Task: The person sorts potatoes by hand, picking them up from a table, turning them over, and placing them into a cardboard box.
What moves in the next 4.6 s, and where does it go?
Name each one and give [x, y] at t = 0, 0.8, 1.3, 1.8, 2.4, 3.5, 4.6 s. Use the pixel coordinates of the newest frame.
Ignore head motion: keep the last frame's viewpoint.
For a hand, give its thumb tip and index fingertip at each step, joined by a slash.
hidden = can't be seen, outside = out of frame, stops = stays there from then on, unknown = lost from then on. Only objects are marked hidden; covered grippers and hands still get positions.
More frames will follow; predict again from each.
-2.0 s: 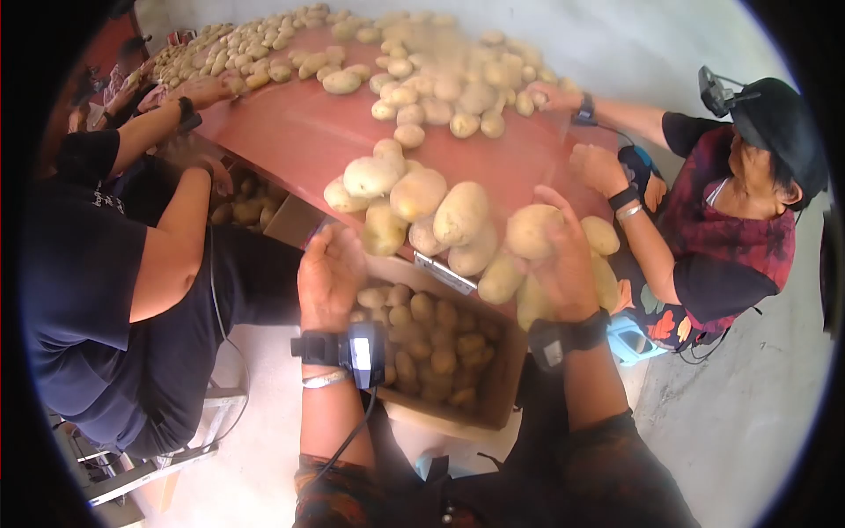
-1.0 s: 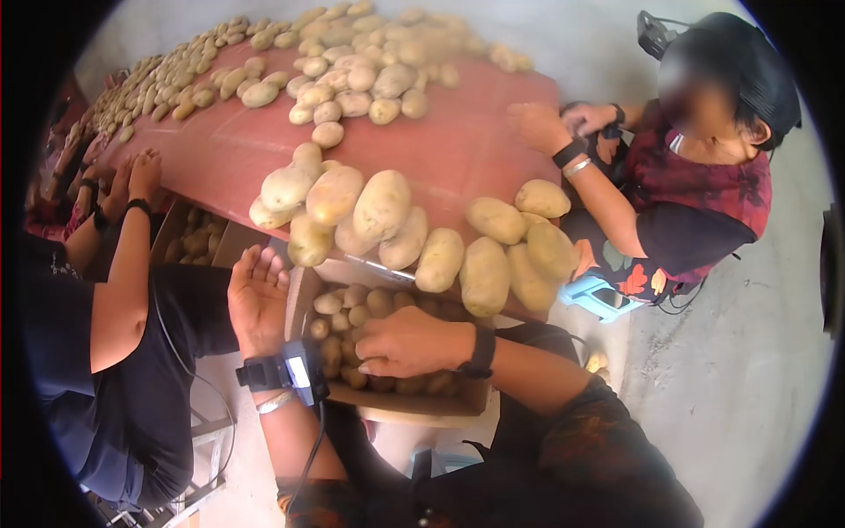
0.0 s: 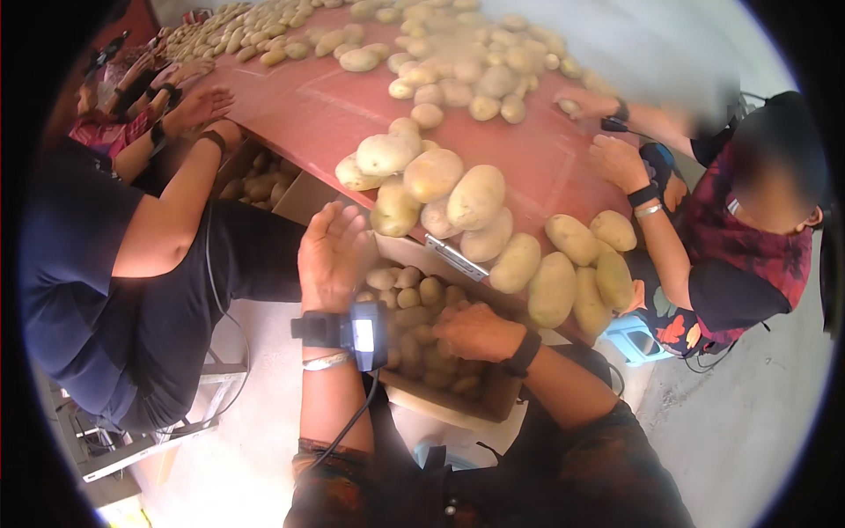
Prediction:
oblong pale potato: hidden hidden hidden hidden hidden [487, 126] [429, 359]
right hand: [457, 344]/[447, 336] [474, 268]/[473, 239] [445, 133]/[443, 116] [398, 136]/[392, 128] [439, 141]/[436, 130] [486, 137]/[479, 106] [440, 379]/[429, 348]

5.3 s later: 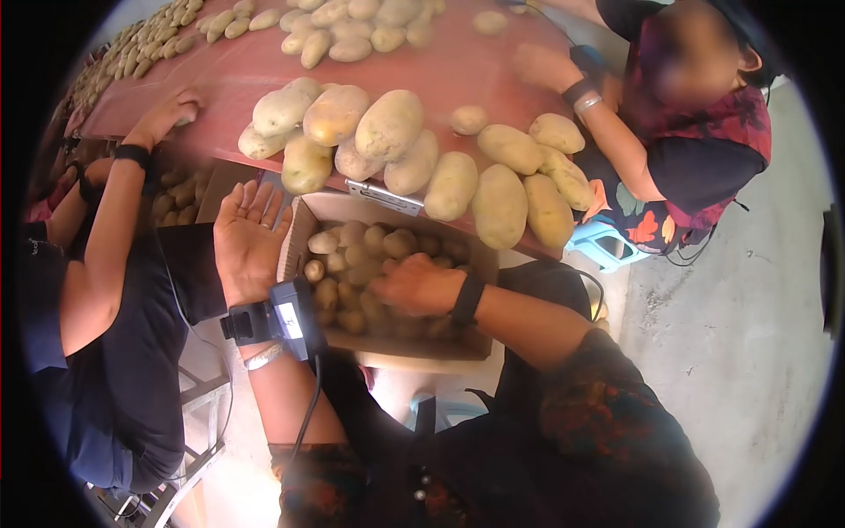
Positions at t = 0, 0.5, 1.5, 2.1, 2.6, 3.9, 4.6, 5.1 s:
small round potato: [467, 120] [467, 120] [425, 204] [396, 273] [389, 250] [384, 269] hidden hidden
left hand: [236, 186]/[254, 181] [238, 184]/[261, 177] [246, 183]/[265, 176] [251, 181]/[270, 178] [272, 184]/[285, 181] [270, 183]/[282, 181] [278, 178]/[288, 176] [275, 176]/[287, 171]
right hand: [400, 303]/[385, 291] [452, 180]/[447, 159] [419, 178]/[383, 174] [372, 255]/[363, 260] [368, 231]/[358, 236] [367, 289]/[357, 256] [399, 295]/[382, 277] [402, 298]/[383, 284]

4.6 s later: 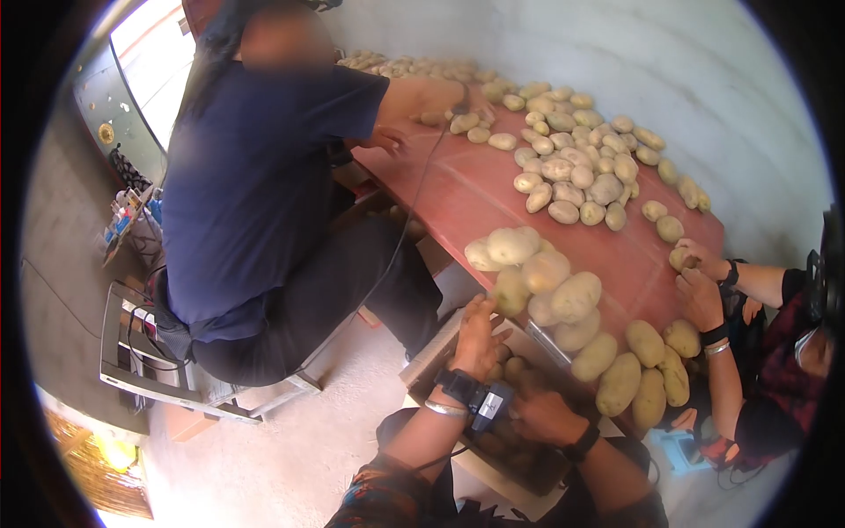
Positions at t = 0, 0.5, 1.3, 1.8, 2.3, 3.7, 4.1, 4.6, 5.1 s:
left hand: [489, 298]/[492, 296] [487, 295]/[494, 293] [485, 290]/[488, 288] [482, 289]/[488, 289] [481, 292]/[490, 291] [481, 288]/[488, 290] [476, 287]/[478, 288] stops
right hand: [520, 421]/[517, 404] [520, 425]/[513, 409] [521, 413]/[514, 401] [516, 420]/[514, 402] [516, 427]/[515, 412] [510, 419]/[510, 406] [508, 414]/[508, 404] [550, 362]/[553, 351] [573, 324]/[568, 268]

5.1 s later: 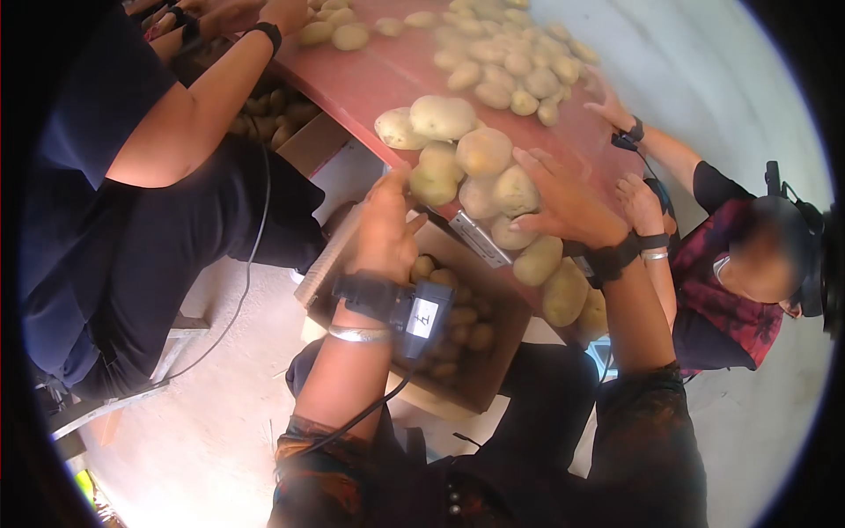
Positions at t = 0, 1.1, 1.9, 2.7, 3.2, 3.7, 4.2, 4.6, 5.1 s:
large oval pale potato: [516, 190] [448, 322] [435, 315] hidden hidden hidden hidden hidden hidden
orange-tinged potato: [483, 152] [483, 152] [483, 152] [483, 152] [476, 154] [443, 368] [461, 376] [477, 381] [484, 357]
left hand: [400, 165]/[406, 171] [324, 150]/[336, 153] [375, 164]/[389, 171] [383, 170]/[399, 175] [384, 172]/[396, 176] [385, 176]/[397, 180] [397, 182]/[399, 188] [400, 191]/[394, 196] [426, 270]/[426, 268]
right hand: [524, 221]/[522, 154] [457, 306]/[446, 313] [434, 331]/[450, 301] [515, 224]/[516, 165] [479, 187]/[471, 123] [453, 398]/[433, 354] [478, 390]/[465, 368] [496, 401]/[486, 377] [499, 390]/[494, 355]

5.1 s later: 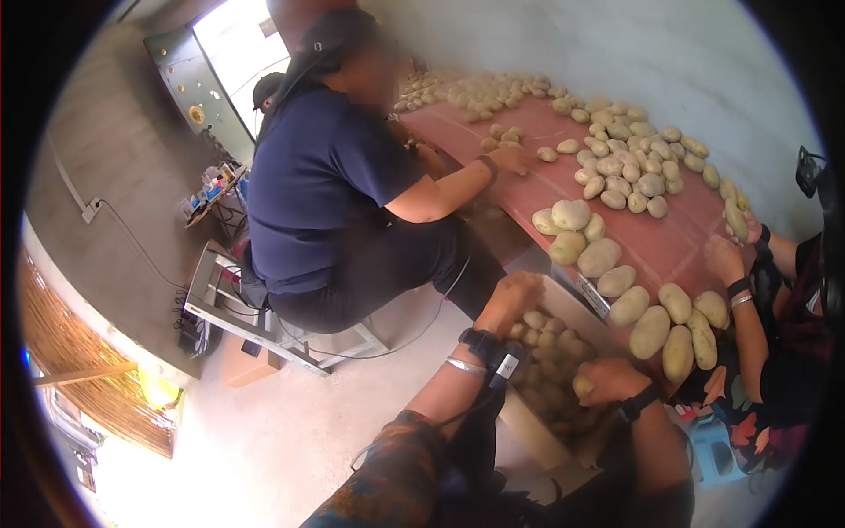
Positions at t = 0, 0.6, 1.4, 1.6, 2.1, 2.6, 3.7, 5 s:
orange-tinged potato: [584, 385] [592, 375] [611, 358] [608, 359] [604, 360] [599, 363] [585, 376] hidden
left hand: [537, 276]/[540, 282] [479, 314]/[486, 312] [469, 317]/[477, 313] [469, 317]/[477, 314] [469, 314]/[479, 310] [485, 292]/[495, 293] [554, 302]/[558, 307] [562, 290]/[565, 295]
right hand: [584, 404]/[588, 377] [584, 403]/[589, 374] [601, 383]/[611, 347] [598, 387]/[606, 351] [593, 383]/[599, 350] [593, 385]/[601, 357] [589, 393]/[593, 366] [590, 390]/[592, 373]

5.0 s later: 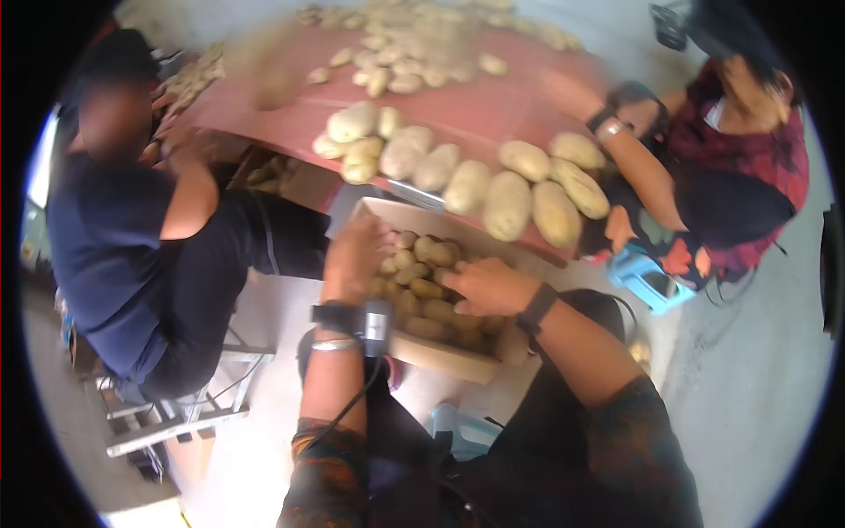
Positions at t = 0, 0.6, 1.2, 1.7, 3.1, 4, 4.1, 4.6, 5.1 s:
left hand: [369, 217]/[378, 219] [368, 221]/[379, 224] [371, 219]/[381, 221] [372, 220]/[381, 223] [374, 221]/[384, 225] [371, 219]/[382, 222] [375, 220]/[384, 223] [373, 217]/[385, 221] [349, 209]/[361, 211]
right hand: [466, 307]/[459, 287] [457, 316]/[445, 291] [454, 316]/[446, 294] [454, 317]/[448, 295] [456, 321]/[447, 298] [453, 321]/[447, 299] [452, 321]/[446, 299] [451, 316]/[441, 296] [439, 208]/[433, 183]

